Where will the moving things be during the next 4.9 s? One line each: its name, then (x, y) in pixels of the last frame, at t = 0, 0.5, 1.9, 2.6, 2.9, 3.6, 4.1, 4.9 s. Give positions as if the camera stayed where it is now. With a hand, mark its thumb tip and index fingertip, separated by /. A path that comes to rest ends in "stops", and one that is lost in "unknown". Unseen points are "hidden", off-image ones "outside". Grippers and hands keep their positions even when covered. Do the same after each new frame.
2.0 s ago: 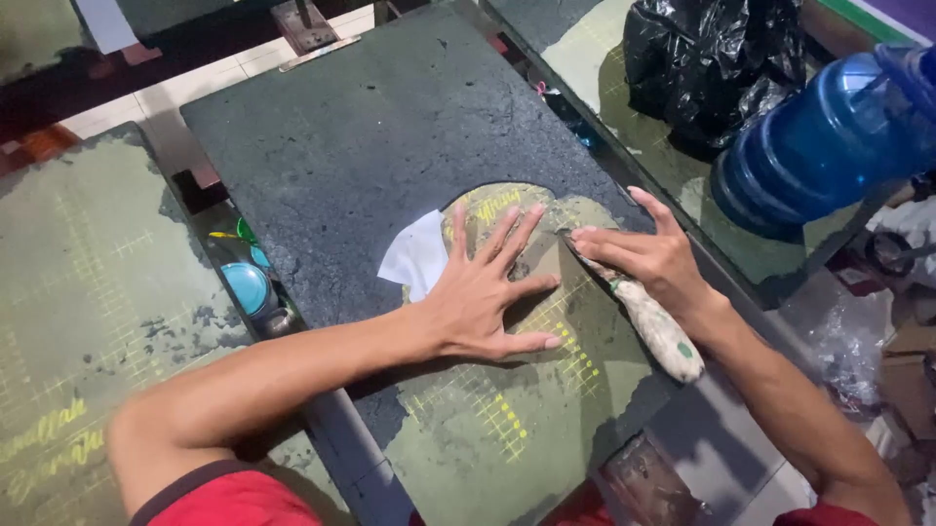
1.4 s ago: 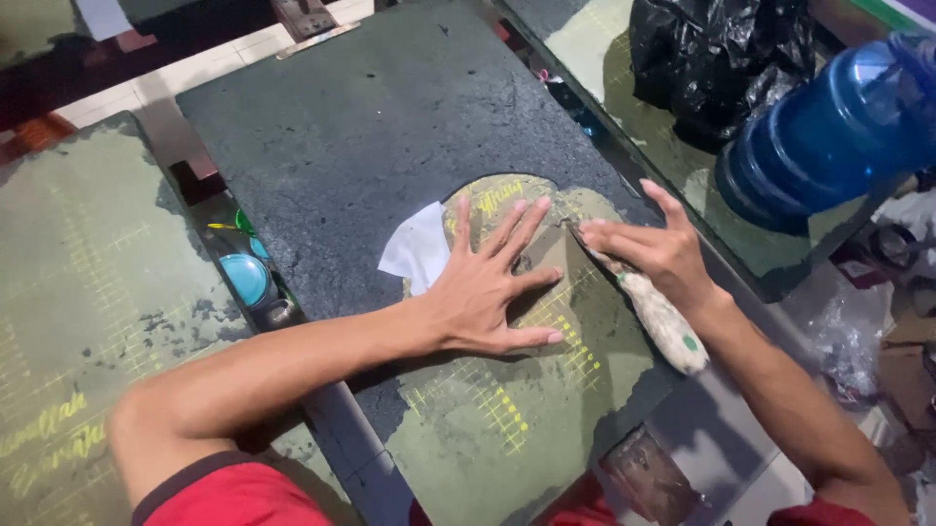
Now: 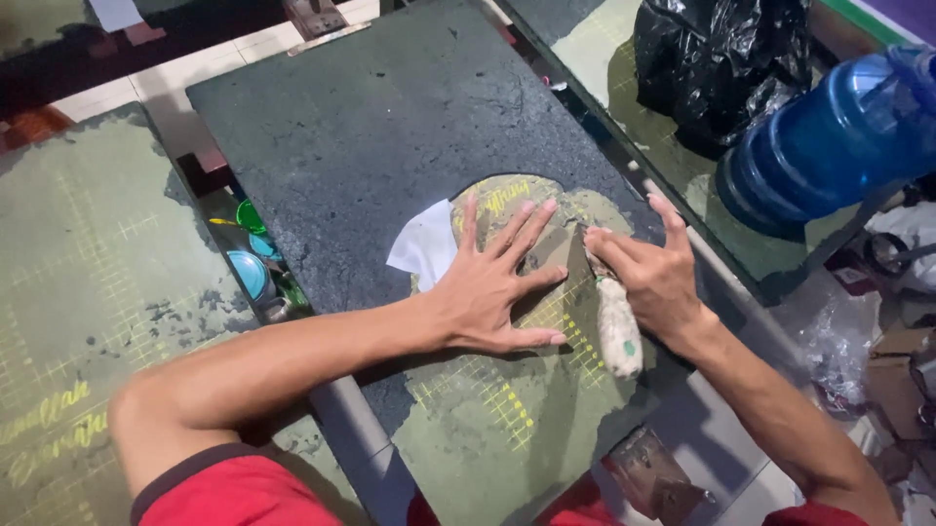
scraper with white handle: (610, 298) (619, 297) (648, 297) (656, 278) (660, 278) (667, 273) (670, 282) (648, 291)
right hand: (586, 254)/(589, 244) (589, 256)/(593, 241) (601, 261)/(603, 246) (612, 243)/(603, 231) (613, 244)/(602, 232) (617, 258)/(606, 236) (620, 268)/(606, 243) (596, 256)/(591, 245)

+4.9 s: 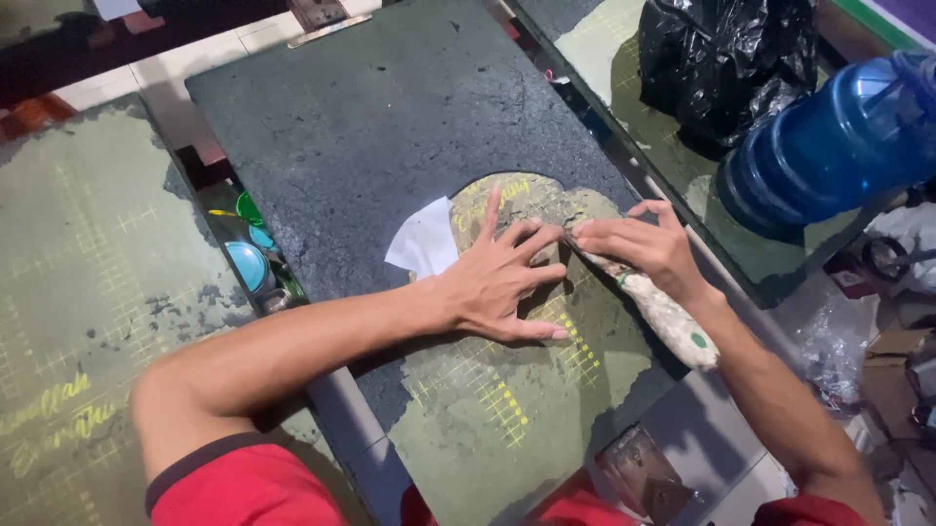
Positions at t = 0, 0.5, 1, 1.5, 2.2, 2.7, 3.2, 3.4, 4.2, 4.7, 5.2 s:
scraper with white handle: (643, 294) (644, 293) (637, 281) (632, 298) (612, 297) (609, 285) (610, 299) (599, 283) (601, 283) (610, 277) (627, 294)
left hand: (568, 332)/(550, 281) (563, 332)/(550, 278) (560, 336)/(553, 277) (558, 335)/(549, 277) (546, 352)/(556, 274) (544, 357)/(563, 274) stops
right hand: (593, 258)/(588, 246) (594, 257)/(591, 248) (585, 244)/(582, 239) (584, 254)/(581, 252) (570, 253)/(566, 240) (566, 240)/(565, 232) (562, 256)/(566, 245) (555, 243)/(561, 231) (561, 236)/(567, 228) (569, 237)/(572, 224) (582, 247)/(582, 240)

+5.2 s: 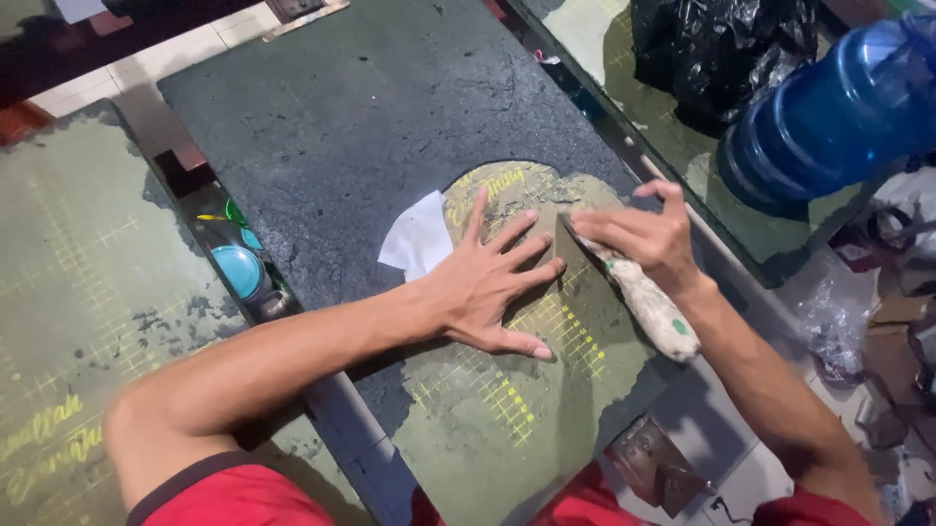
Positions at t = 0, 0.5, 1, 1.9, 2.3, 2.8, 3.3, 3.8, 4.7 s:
scraper with white handle: (629, 283) (634, 285) (629, 285) (655, 259) (651, 252) (663, 259) (671, 248) (655, 259) (657, 256)
left hand: (549, 359)/(556, 265) (549, 359)/(557, 265) (550, 357)/(558, 265) (577, 330)/(554, 270) (575, 332)/(572, 257) (572, 335)/(578, 248) (573, 338)/(574, 249) stops
right hand: (580, 237)/(580, 230) (581, 245)/(581, 233) (577, 244)/(580, 233) (603, 227)/(596, 215) (596, 221)/(590, 207) (607, 234)/(597, 218) (612, 228)/(601, 212) (606, 235)/(598, 215) (597, 229)/(590, 219)

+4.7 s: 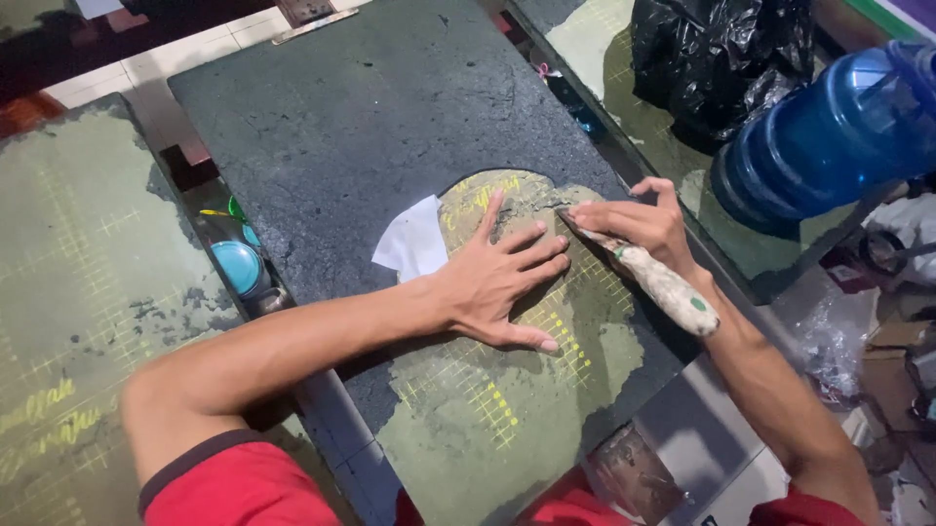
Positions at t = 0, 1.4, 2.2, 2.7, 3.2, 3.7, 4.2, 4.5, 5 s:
scraper with white handle: (643, 267) (629, 282) (616, 285) (600, 275) (622, 292) (611, 289) (618, 290) (621, 294) (628, 316)
left hand: (555, 347)/(561, 261) (553, 327)/(553, 260) (530, 289)/(501, 207) (530, 305)/(497, 208) (531, 311)/(496, 206) (528, 299)/(492, 196) (491, 277)/(494, 203) (475, 250)/(498, 210) (525, 329)/(496, 202)
right hand: (586, 238)/(580, 229) (574, 253)/(572, 235) (566, 248)/(556, 235) (553, 258)/(545, 226) (564, 283)/(550, 250) (553, 266)/(545, 251) (556, 269)/(549, 258) (559, 282)/(541, 256) (565, 302)/(554, 275)

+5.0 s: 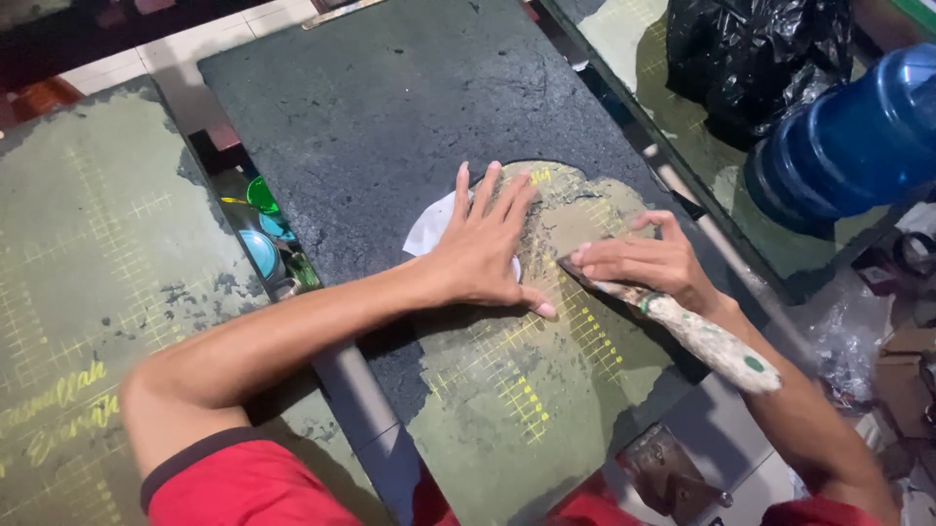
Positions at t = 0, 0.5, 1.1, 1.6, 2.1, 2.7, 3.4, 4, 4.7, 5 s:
scraper with white handle: (667, 314) (669, 313) (663, 312) (669, 323) (678, 335) (666, 329) (672, 325) (680, 319) (711, 310) (702, 319)
left hand: (561, 324)/(532, 194) (562, 324)/(532, 200) (562, 325)/(532, 199) (560, 326)/(532, 199) (562, 325)/(531, 200) (561, 326)/(533, 200) (564, 326)/(533, 199) (554, 301)/(559, 211) (562, 300)/(570, 228) (524, 296)/(520, 275)
right hand: (601, 298)/(589, 271) (606, 306)/(589, 276) (594, 294)/(583, 274) (601, 303)/(592, 281) (608, 315)/(593, 295) (605, 311)/(591, 282) (615, 313)/(594, 278) (612, 290)/(599, 276) (617, 289)/(620, 277) (615, 291)/(613, 280)

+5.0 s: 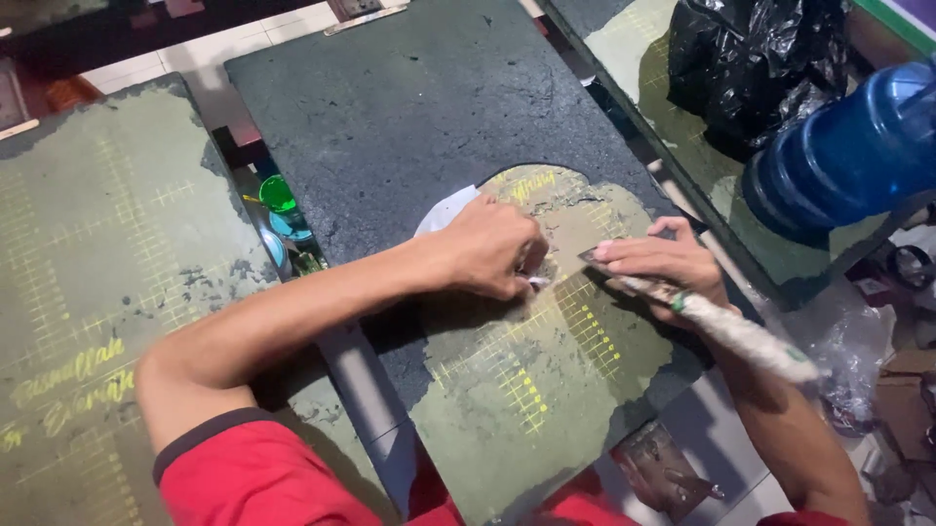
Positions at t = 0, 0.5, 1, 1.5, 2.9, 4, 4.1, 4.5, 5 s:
scraper with white handle: (693, 311) (650, 285) (685, 204) (636, 299) (662, 338) (649, 335) (656, 337) (645, 335) (639, 336)
white cloth scrap: (446, 215) (469, 251) (475, 229) (472, 179) (481, 196) (472, 187) stops
left hand: (525, 292)/(521, 273) (500, 179)/(512, 176) (496, 174)/(498, 161) (544, 187)/(535, 195) (492, 176)/(492, 174) (553, 346)/(531, 202) (550, 347)/(532, 202) (556, 345)/(542, 205) (548, 347)/(540, 205)
right hand: (611, 284)/(609, 274) (579, 259)/(571, 243) (584, 199)/(584, 190) (587, 243)/(573, 241) (597, 300)/(585, 294) (588, 312)/(580, 287) (593, 314)/(582, 292) (585, 310)/(576, 293) (582, 308)/(573, 289)

